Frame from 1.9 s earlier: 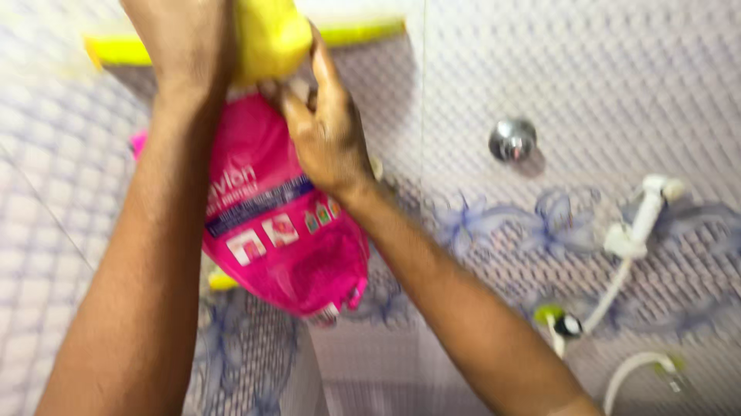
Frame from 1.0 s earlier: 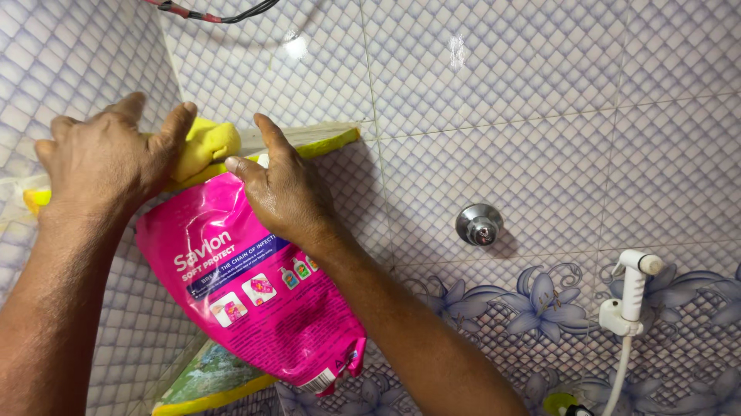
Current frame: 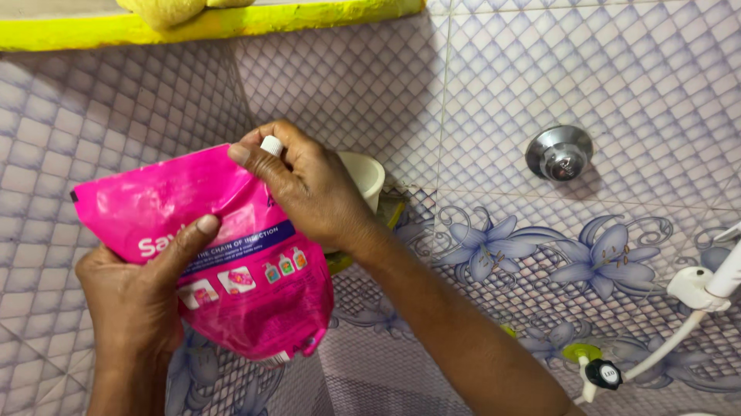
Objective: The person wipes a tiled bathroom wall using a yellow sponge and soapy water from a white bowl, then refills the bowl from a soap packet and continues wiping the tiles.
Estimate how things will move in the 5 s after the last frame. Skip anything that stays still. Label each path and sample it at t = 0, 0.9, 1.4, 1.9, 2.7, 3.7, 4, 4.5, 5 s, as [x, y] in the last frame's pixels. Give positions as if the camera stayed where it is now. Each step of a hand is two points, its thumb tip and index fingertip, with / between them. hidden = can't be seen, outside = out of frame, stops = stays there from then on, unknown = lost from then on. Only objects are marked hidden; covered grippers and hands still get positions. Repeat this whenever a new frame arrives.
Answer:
pink Savlon soap pouch: [220, 248] [232, 261] [238, 250] [236, 220] [218, 226] [215, 206] [216, 194] [212, 174] [216, 165]
small white screw cap: [271, 146] [309, 175] [329, 158] [348, 160] hidden hidden hidden hidden hidden
left hand: [206, 223]/[186, 201] [223, 207]/[223, 196] [233, 200]/[208, 172] [227, 161]/[234, 171] [230, 166]/[226, 164] [202, 285]/[157, 268] [215, 293]/[184, 288] [202, 250]/[243, 232] [145, 209]/[153, 167]
right hand: [233, 150]/[239, 154] [304, 186]/[293, 168] [326, 168]/[313, 147] [308, 170]/[303, 147] [272, 125]/[275, 121] [242, 129]/[247, 121] [246, 123]/[253, 116] [273, 109]/[271, 109] [297, 135]/[297, 134]

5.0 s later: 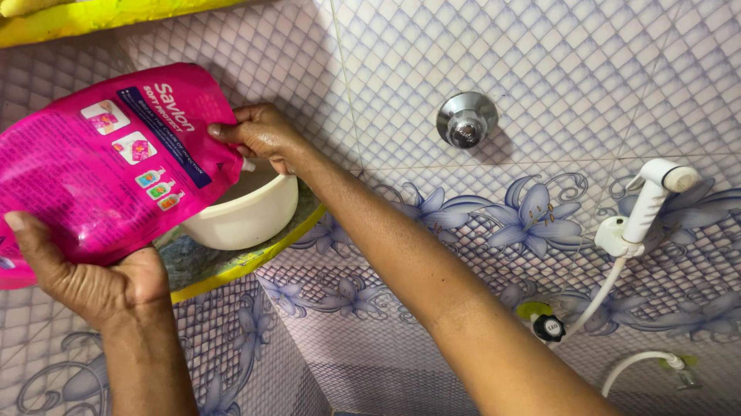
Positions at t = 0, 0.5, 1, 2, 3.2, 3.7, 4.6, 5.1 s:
pink Savlon soap pouch: [110, 173] [63, 160] [99, 149] [75, 147] [62, 157] [57, 153] [64, 152] [72, 155]
left hand: [11, 225]/[23, 183] outside outside outside outside outside outside [25, 160]/outside
right hand: [208, 134]/[210, 133] [213, 174]/[209, 153] [218, 182]/[219, 170] [216, 162]/[212, 150] [215, 175]/[212, 161] [213, 177]/[209, 162] [214, 170]/[210, 153] [212, 156]/[209, 142]

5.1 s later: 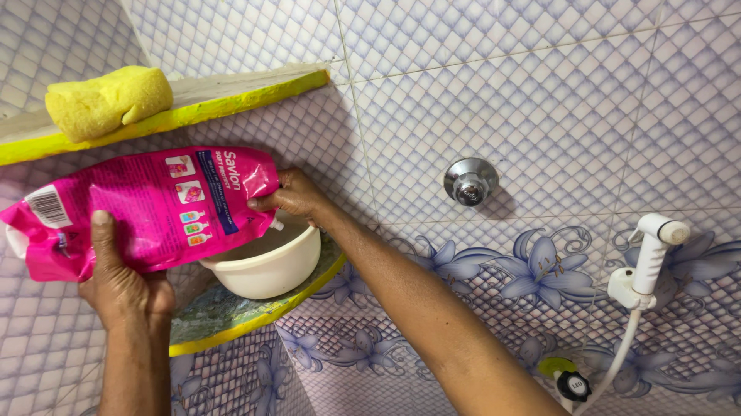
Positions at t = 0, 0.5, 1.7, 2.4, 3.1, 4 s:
pink Savlon soap pouch: [145, 210] [136, 208] [159, 200] [155, 201] [146, 207] [156, 276]
left hand: [115, 216]/[88, 207] [182, 229]/[155, 203] [200, 228]/[165, 200] [189, 227]/[160, 204] [186, 226]/[154, 204] [184, 256]/[183, 253]
right hand: [251, 207]/[250, 196] [249, 203]/[248, 196] [258, 218]/[252, 202] [255, 225]/[248, 208] [246, 216]/[244, 205] [259, 185]/[253, 184]

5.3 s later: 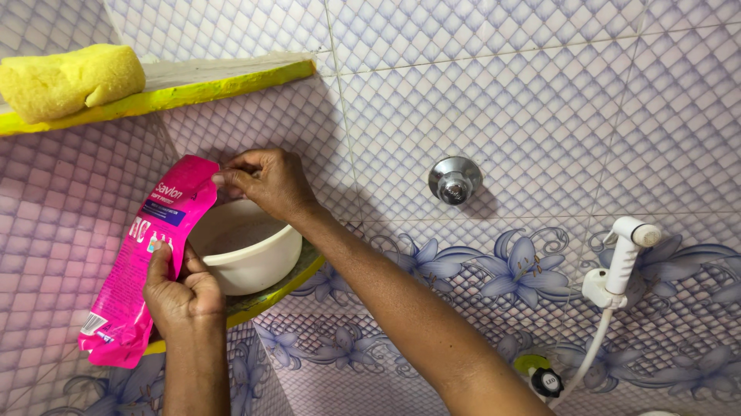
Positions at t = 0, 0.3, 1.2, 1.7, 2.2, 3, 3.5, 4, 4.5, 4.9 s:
pink Savlon soap pouch: [148, 260] [149, 255] [91, 250] [25, 282] [168, 411] hidden hidden hidden hidden hidden
small white screw cap: [228, 177] [227, 175] [197, 186] [179, 191] [275, 322] hidden hidden hidden hidden hidden
left hand: [161, 245]/[159, 242] [161, 245]/[160, 243] [124, 249]/[133, 244] [111, 277]/[131, 263] [260, 386]/[297, 375] outside unknown
right hand: [218, 177]/[224, 173] [206, 181]/[224, 175] [200, 171]/[216, 187] [197, 172]/[209, 182] [263, 284]/[282, 254] outside unknown

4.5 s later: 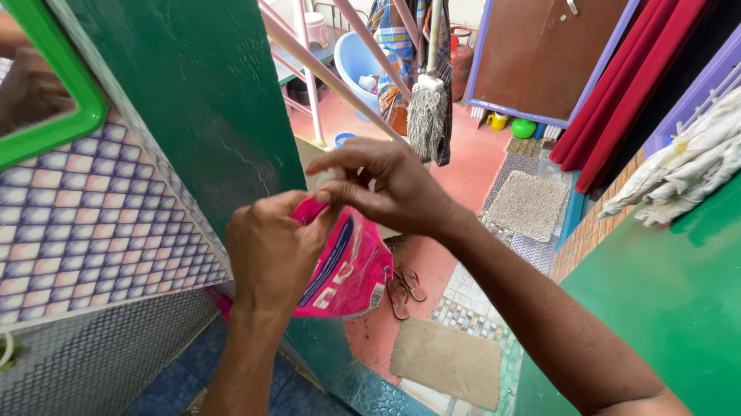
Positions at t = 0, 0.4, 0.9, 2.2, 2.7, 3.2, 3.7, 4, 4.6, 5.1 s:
pink Savlon soap pouch: [342, 263] [341, 212] [306, 172] [295, 125] [289, 139] [316, 122] [378, 98] hidden hidden hidden
small white screw cap: [324, 179] [331, 124] [294, 111] [276, 107] [298, 103] [325, 99] [360, 93] hidden hidden hidden
left hand: [340, 195]/[323, 200] [338, 155]/[319, 148] [293, 138]/[279, 116] [277, 112]/[254, 104] [297, 130]/[275, 117] [317, 124]/[294, 112] [353, 156]/[330, 145] [300, 250]/[262, 237] unknown
right hand: [321, 200]/[313, 174] [346, 208]/[326, 166] [296, 152]/[290, 147] [283, 132]/[274, 126] [270, 153]/[255, 155] [304, 139]/[293, 138] [371, 230]/[357, 240] [372, 333]/[353, 353] unknown

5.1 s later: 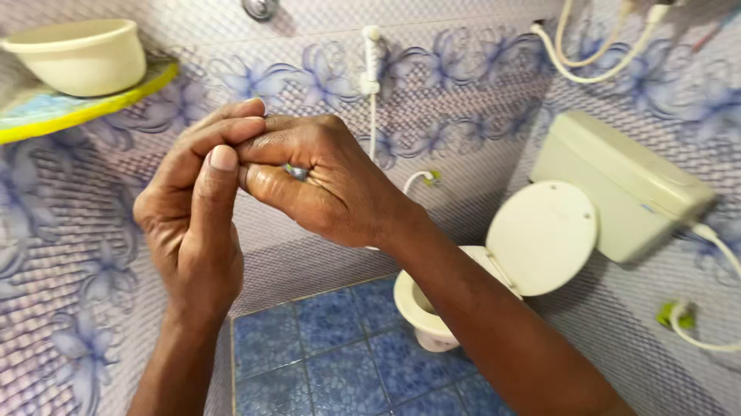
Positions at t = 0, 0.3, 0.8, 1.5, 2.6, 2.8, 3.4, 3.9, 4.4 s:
left hand: [220, 152]/[245, 133] [187, 117]/[204, 101] [59, 24]/[77, 19] [12, 34]/[28, 33] [54, 62]/[63, 60] [62, 64]/[68, 70] [53, 63]/[65, 70] [59, 72]/[64, 74] [20, 38]/[33, 34]
right hand: [241, 180]/[221, 166] [205, 135]/[197, 136] [76, 37]/[72, 50] [1, 4]/[5, 20] [75, 91]/[67, 94] [77, 93]/[67, 96] [81, 93]/[66, 97] [86, 90]/[68, 95] [89, 89]/[68, 93]

